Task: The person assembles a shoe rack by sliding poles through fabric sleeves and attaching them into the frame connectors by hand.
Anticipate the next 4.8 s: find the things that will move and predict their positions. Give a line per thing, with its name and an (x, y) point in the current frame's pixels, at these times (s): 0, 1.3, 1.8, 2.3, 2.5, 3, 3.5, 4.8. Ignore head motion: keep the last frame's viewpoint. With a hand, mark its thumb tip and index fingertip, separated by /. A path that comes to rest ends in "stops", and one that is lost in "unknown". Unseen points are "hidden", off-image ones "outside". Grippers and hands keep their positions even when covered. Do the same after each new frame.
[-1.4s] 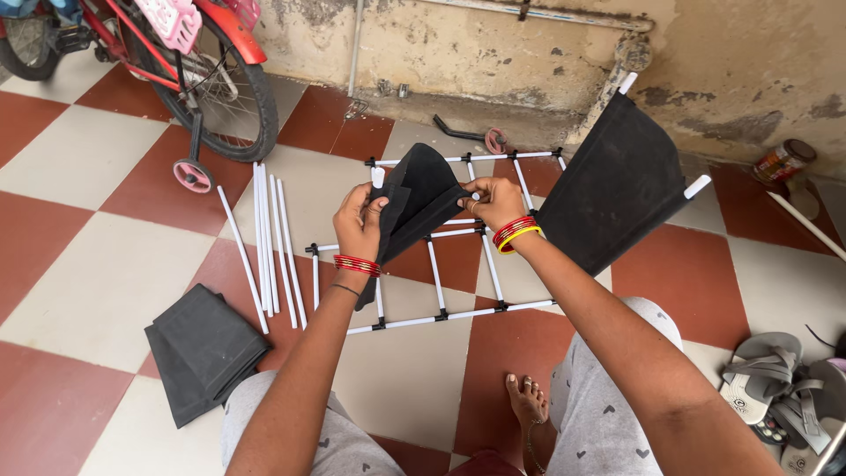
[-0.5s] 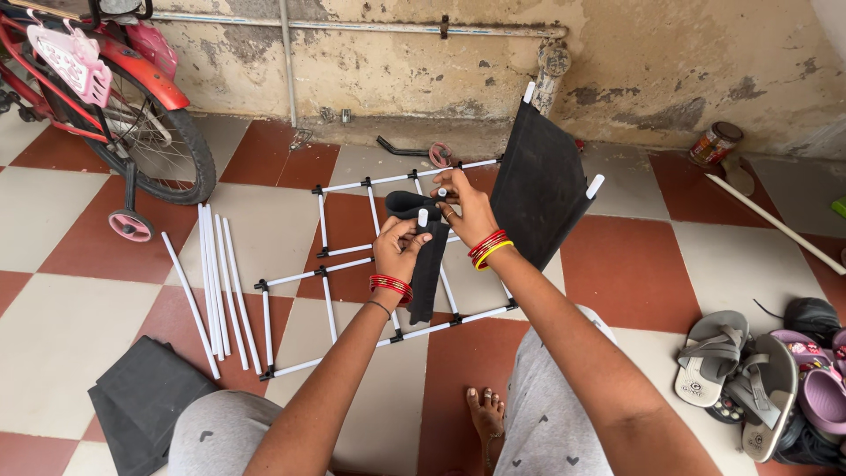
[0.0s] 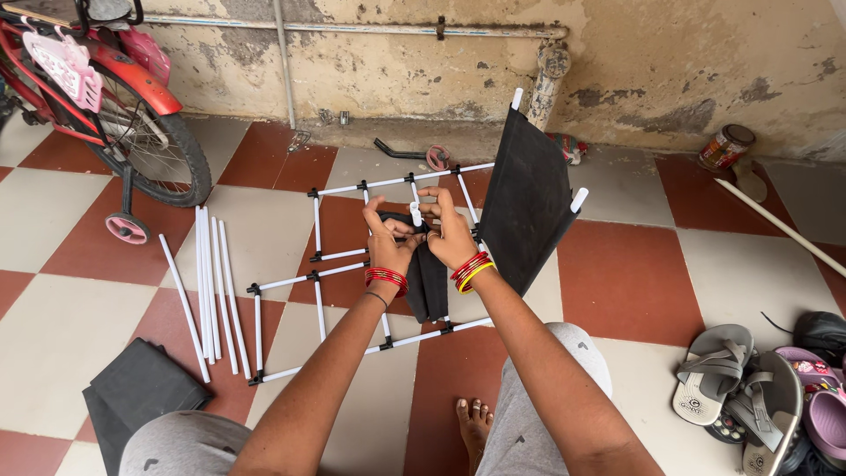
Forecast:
black fabric shelf with two white poles: (426, 271) (444, 237) (452, 210) (472, 190) stops
left hand: (420, 235)/(388, 203) (394, 186)/(395, 179) (406, 162)/(401, 161) (424, 144)/(424, 142) (424, 142)/(422, 141) (423, 137)/(422, 134) (429, 134)/(425, 131) (417, 130)/(413, 131)
right hand: (433, 232)/(423, 192) (477, 186)/(479, 175) (517, 179)/(517, 172) (528, 168)/(532, 168) stops

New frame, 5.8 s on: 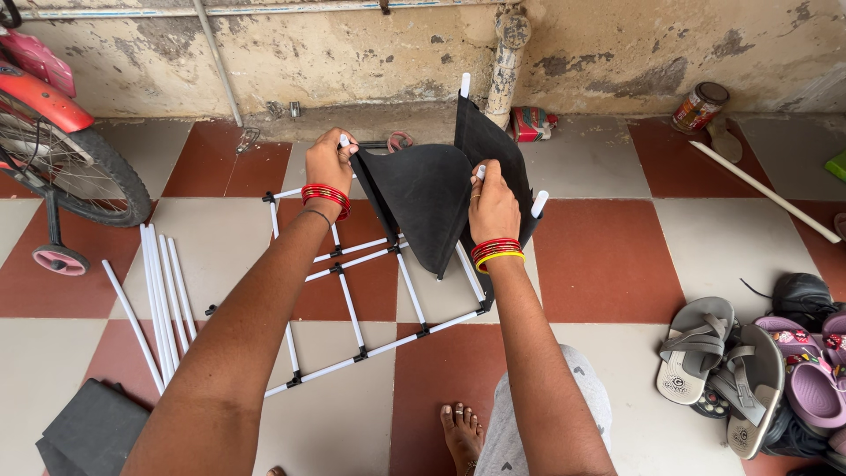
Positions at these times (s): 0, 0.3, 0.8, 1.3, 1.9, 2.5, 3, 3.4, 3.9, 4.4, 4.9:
left hand: (353, 147)/(350, 147) (351, 131)/(355, 135) (350, 104)/(328, 88) (381, 93)/(362, 69) (381, 84)/(378, 51) (364, 104)/(369, 80) (366, 122)/(348, 113) (416, 238)/(414, 226) (457, 279)/(442, 245) (460, 281)/(444, 252) (465, 284)/(450, 253)
right hand: (478, 174)/(481, 174) (474, 175)/(478, 175) (470, 177)/(474, 176) (462, 173)/(467, 172) (461, 170)/(467, 173) (460, 171)/(466, 171) (463, 179)/(467, 175) (458, 187)/(468, 182) (458, 201)/(468, 193) (472, 206)/(481, 202) (476, 203)/(484, 200)

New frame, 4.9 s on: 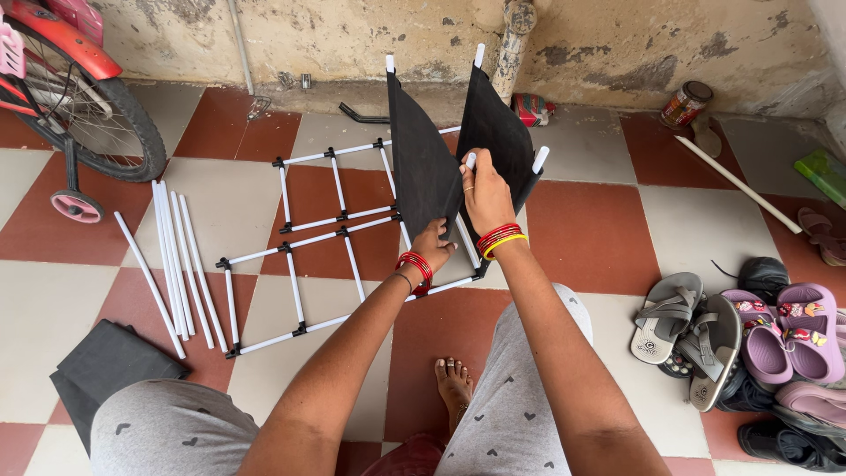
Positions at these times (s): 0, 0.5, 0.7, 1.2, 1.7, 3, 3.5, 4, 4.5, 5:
black fabric shelf with two white poles: (423, 159) (408, 159) (409, 165) (405, 169) (402, 170) (421, 180) stops
left hand: (454, 246)/(443, 219) (439, 217)/(424, 218) (439, 225)/(429, 220) (437, 231)/(426, 225) (437, 231)/(426, 220) (343, 225)/(341, 217) (294, 259)/(291, 257) (254, 304)/(247, 293) (206, 365)/(196, 360) (194, 380)/(189, 374)
right hand: (464, 162)/(471, 161) (414, 180)/(434, 182) (420, 124)/(435, 136) (406, 129)/(436, 147) (402, 134)/(433, 154) (335, 201)/(344, 200) (284, 243)/(293, 247) (255, 294)/(247, 281) (253, 333)/(242, 315) (262, 340)/(255, 327)

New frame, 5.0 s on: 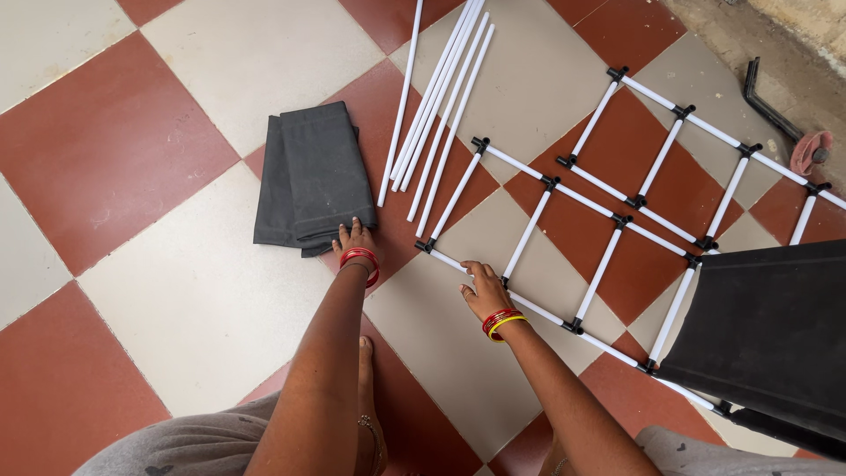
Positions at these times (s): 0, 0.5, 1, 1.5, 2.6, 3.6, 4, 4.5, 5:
black fabric sheet: (326, 172) (354, 182) (447, 224) (475, 258) (506, 241) (544, 210) (555, 185) (540, 131) (525, 155)
left hand: (370, 246)/(368, 234) (371, 194)/(382, 195) (416, 185)/(438, 191) (447, 183)/(460, 186) (461, 218)/(420, 205) (491, 214)/(467, 194) (496, 189)/(517, 148) (498, 195)/(484, 159) (472, 229)/(454, 189)
right hand: (462, 288)/(464, 266) (465, 273)/(470, 256) (514, 244)/(509, 241) (525, 277)/(528, 286) (592, 244)/(602, 234) (600, 251)/(609, 239) (636, 200)/(637, 181) (627, 204)/(657, 189) (499, 252)/(493, 222)

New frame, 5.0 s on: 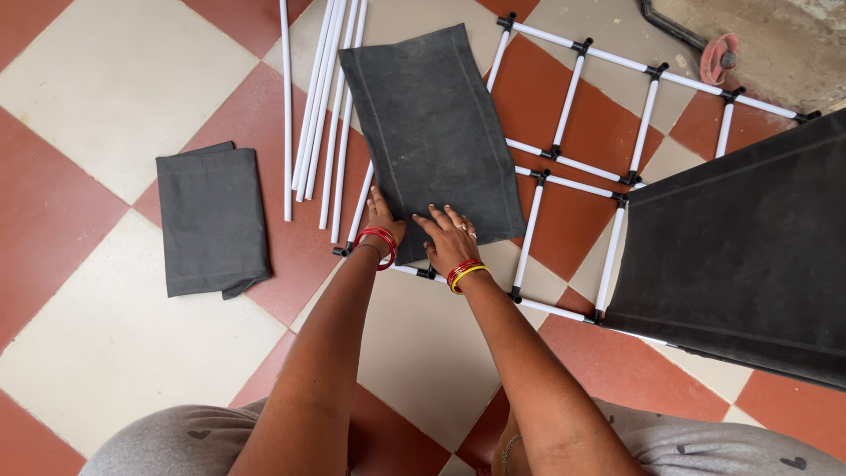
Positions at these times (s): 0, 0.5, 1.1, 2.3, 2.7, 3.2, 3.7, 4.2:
black fabric sheet: (431, 139) (431, 136) (431, 140) (445, 186) (445, 186) (445, 186) (445, 186) (439, 170)
white pole: (348, 119) (348, 119) (334, 123) (351, 266) (366, 328) (392, 376) (396, 406) (416, 369)
left hand: (402, 225)/(374, 189) (343, 248)/(347, 241) (341, 245)/(343, 239) (371, 272)/(384, 272) (412, 317)/(419, 301) (389, 273)/(385, 260) (417, 284)/(409, 256) (431, 285)/(430, 276)
right hand: (428, 245)/(414, 216) (400, 257)/(387, 230) (395, 259)/(384, 237) (414, 282)/(395, 278) (420, 314)/(414, 288) (431, 340)/(425, 321) (443, 365)/(436, 325) (433, 343)/(428, 326)

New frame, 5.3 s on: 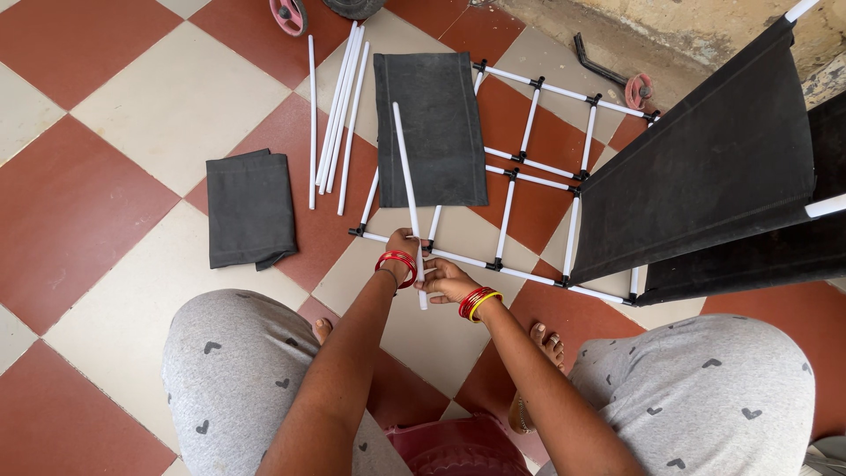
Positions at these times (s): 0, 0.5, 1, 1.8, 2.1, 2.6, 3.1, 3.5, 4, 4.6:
white pole: (410, 206) (415, 225) (430, 238) (427, 254) (422, 251) (427, 263) (429, 268) (427, 275) (438, 280) (441, 281)
left hand: (414, 238)/(415, 232) (416, 226)/(417, 227) (430, 236)/(429, 232) (432, 228)/(428, 226) (409, 198)/(413, 209) (419, 197)/(416, 207) (376, 183)/(371, 177) (386, 175)/(386, 179) (390, 171)/(387, 176) (395, 172)/(392, 179)
right hand: (420, 285)/(420, 267) (420, 296)/(421, 284) (429, 244)/(431, 240) (425, 239)/(427, 237) (419, 235)/(422, 228) (420, 222)/(419, 221) (419, 228)/(418, 217) (417, 245)/(419, 219) (424, 251)/(421, 226) (424, 247)/(423, 222)

